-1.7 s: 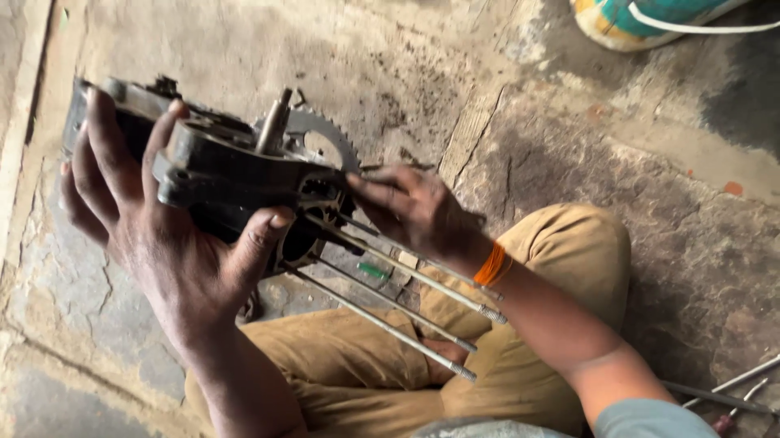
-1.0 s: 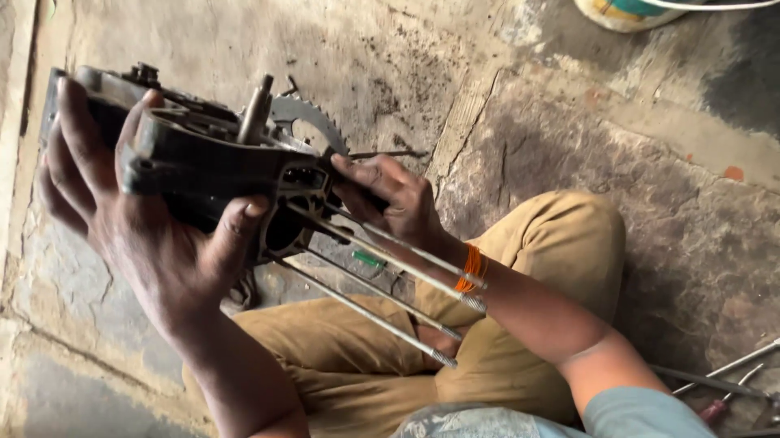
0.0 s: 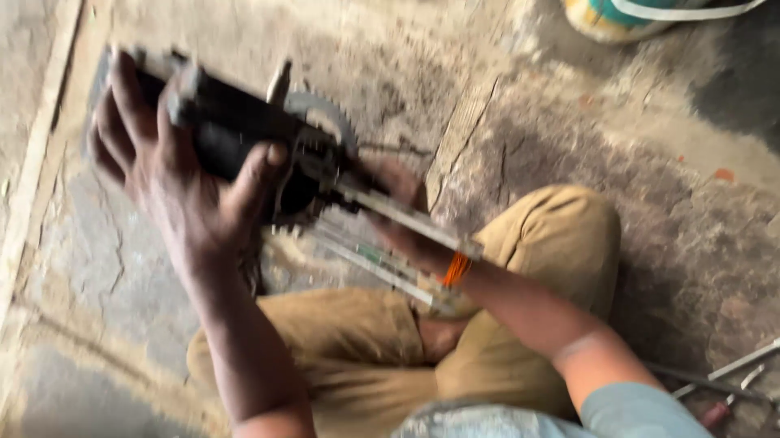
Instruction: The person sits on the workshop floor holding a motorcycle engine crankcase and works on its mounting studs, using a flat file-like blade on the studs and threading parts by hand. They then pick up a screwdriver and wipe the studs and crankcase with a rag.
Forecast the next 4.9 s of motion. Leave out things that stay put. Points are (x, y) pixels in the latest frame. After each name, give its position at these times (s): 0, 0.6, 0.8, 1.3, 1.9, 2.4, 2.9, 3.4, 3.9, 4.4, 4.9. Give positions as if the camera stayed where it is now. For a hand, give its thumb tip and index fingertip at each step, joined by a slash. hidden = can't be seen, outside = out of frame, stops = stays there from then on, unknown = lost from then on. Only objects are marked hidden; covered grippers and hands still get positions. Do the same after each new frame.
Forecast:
black engine crankcase with long studs: (213, 131) (218, 128) (223, 136) (217, 132) (192, 146) (195, 144) (189, 144) (193, 137) (159, 143) (153, 146) (150, 145)
flat dark metal blade: (372, 185) (367, 190) (378, 197) (383, 260) (348, 272) (341, 278) (348, 278) (371, 382) (312, 180) (311, 164) (306, 166)
left hand: (274, 150)/(194, 75) (283, 129)/(196, 53) (285, 133)/(201, 67) (286, 131)/(197, 68) (284, 136)/(181, 79) (286, 133)/(193, 82) (288, 138)/(194, 86) (268, 128)/(194, 73) (179, 136)/(162, 77) (192, 142)/(159, 89) (194, 146)/(153, 86)
right hand: (344, 206)/(343, 183) (345, 201)/(346, 180) (356, 213)/(354, 197) (339, 225)/(334, 210) (320, 260)/(329, 223) (310, 253)/(311, 224) (313, 248)/(313, 217) (356, 382)/(358, 335) (340, 182)/(332, 171) (331, 167)/(349, 171) (322, 190)/(329, 197)

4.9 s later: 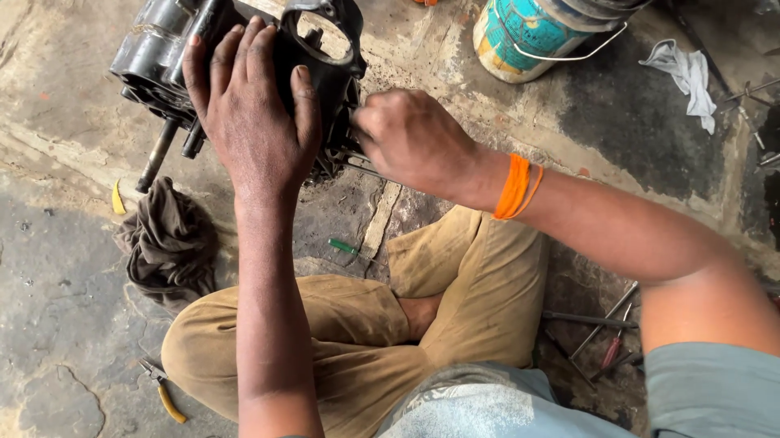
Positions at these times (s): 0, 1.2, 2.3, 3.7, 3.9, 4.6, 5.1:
black engine crankcase with long studs: (240, 67) (237, 63) (236, 57) (232, 58) (236, 64) (240, 65) (248, 83)
left hand: (291, 68)/(259, 24) (282, 70)/(256, 23) (282, 65)/(259, 14) (282, 69)/(258, 17) (283, 68)/(258, 19) (268, 70)/(247, 29) (198, 153)/(170, 146)
right hand: (361, 136)/(367, 141) (356, 138)/(359, 135) (354, 129)/(359, 130) (347, 141)/(356, 140) (357, 121)/(366, 127) (616, 82)/(620, 83) (531, 200)/(545, 203)

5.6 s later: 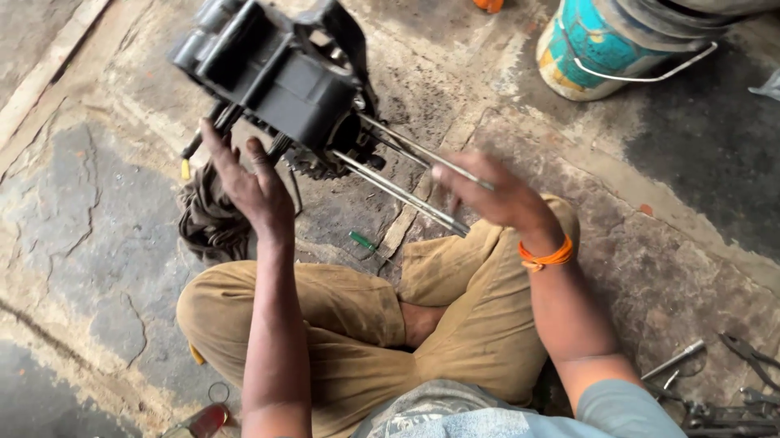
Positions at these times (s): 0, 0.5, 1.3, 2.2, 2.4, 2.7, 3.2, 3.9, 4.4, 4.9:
black engine crankcase with long studs: (278, 73) (285, 84) (292, 78) (296, 82) (297, 84) (292, 81) (261, 128) stops
grey-brown rag: (212, 219) (212, 219) (212, 219) (212, 219) (212, 219) (212, 219) (195, 225) outside outside (464, 214)
left hand: (251, 140)/(201, 120) (230, 119)/(201, 81) (234, 127)/(247, 144) (230, 131)/(238, 131) (237, 135)/(235, 124) (242, 141)/(239, 128) (241, 202)/(208, 206) outside outside (540, 271)/(506, 177)
right hand: (445, 169)/(441, 182) (375, 258)/(366, 229) (362, 51)/(382, 93) (374, 67)/(369, 73) (370, 68)/(365, 75) (373, 69)/(366, 80) (402, 126)/(399, 120) (399, 145)/(395, 143) (406, 130)/(405, 121) (521, 161)/(471, 133)

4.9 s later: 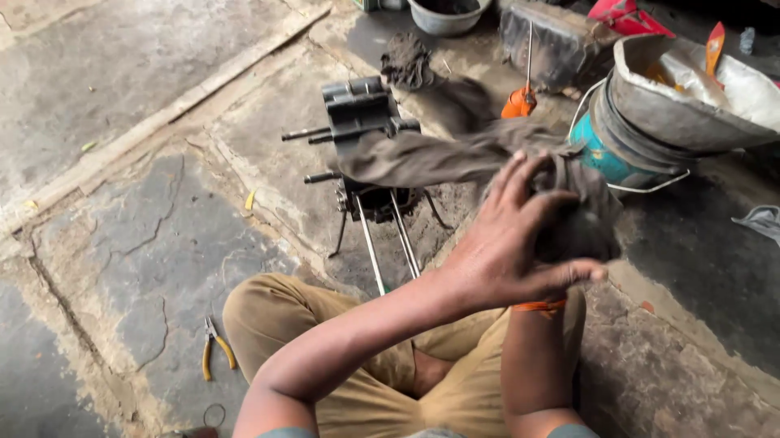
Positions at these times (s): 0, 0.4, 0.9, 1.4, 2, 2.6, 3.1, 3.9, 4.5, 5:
grey-brown rag: (536, 183) (591, 253) (609, 233) (554, 208) (582, 307) (555, 246) (443, 269) (483, 239) (441, 291) (446, 277)
green-handled screwdriver: (414, 246) (414, 246) (414, 246) (414, 246) (414, 246) (414, 246) (362, 221) (308, 195) (313, 197) (317, 194)
left hand: (578, 254)/(562, 180) (621, 265)/(589, 192) (584, 329)/(569, 235) (557, 218)/(539, 204) (600, 341)/(607, 319) (514, 310)/(540, 270) (396, 252)/(391, 251) (308, 197)/(301, 181) (301, 194)/(295, 178) (300, 191)/(297, 172)
right hand: (568, 190)/(531, 164) (600, 218)/(586, 177) (569, 228)/(559, 204) (549, 258)/(553, 224) (593, 274)/(557, 254) (568, 262)/(571, 244) (456, 263)/(461, 254) (459, 242)/(470, 225) (422, 272)/(435, 262) (421, 261)/(430, 256)

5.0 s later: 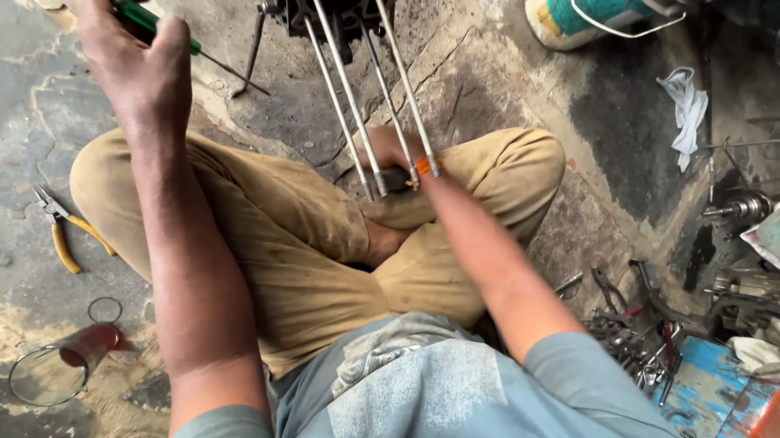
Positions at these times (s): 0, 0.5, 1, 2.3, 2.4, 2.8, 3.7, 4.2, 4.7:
grey-brown rag: (384, 180) (399, 164) (353, 173) (309, 163) (314, 119) (309, 160) (287, 114) (374, 69) (383, 149)
green-handled screwdriver: (185, 43) (185, 40) (190, 49) (155, 51) (157, 57) (168, 68) (175, 62) (166, 55) (150, 39)
left hand: (152, 36)/outside (155, 27)/(143, 6) (158, 36)/(137, 8) (108, 42)/(76, 12) (105, 46)/(74, 16) (113, 56)/(81, 27) (119, 46)/(82, 14) (114, 46)/(81, 8) (108, 28)/outside
right hand: (349, 155)/(359, 147) (389, 88)/(394, 94) (356, 156)/(365, 143) (319, 140)/(302, 145) (330, 116)/(314, 116) (310, 158)/(303, 122) (279, 140)/(276, 127) (344, 146)/(337, 139) (396, 144)/(387, 138)

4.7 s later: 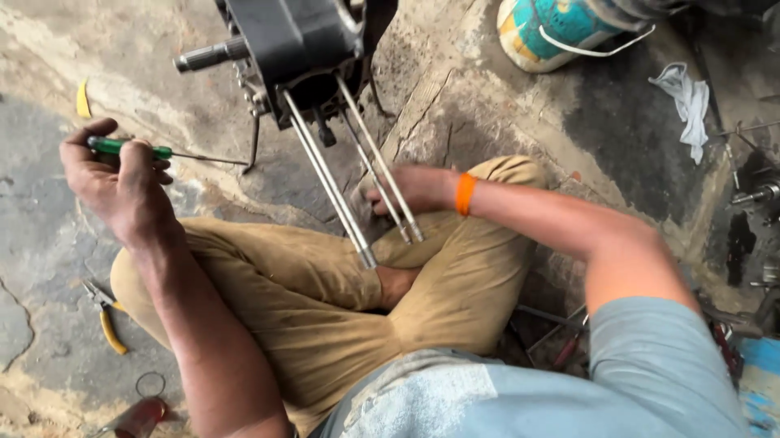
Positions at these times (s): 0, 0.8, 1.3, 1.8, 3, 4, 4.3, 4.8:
grey-brown rag: (372, 204) (489, 150) (585, 118) (409, 77) outside (460, 48) (488, 47) (492, 28)
green-handled screwdriver: (163, 152) (194, 155) (186, 144) (183, 143) (198, 129) (195, 141) (172, 141) (104, 127)
left hand: (134, 154)/(112, 132) (165, 151)/(149, 121) (161, 144)/(162, 136) (160, 139)/(145, 121) (181, 120)/(157, 98) (174, 138)/(154, 121) (146, 129)/(118, 109) (104, 132)/(92, 138)
right hand: (383, 198)/(373, 194) (482, 135)/(488, 131) (604, 116)/(601, 100) (430, 77)/(438, 50) outside (487, 32)/(500, 19) (488, 46)/(490, 38) (510, 27)/(518, 10)

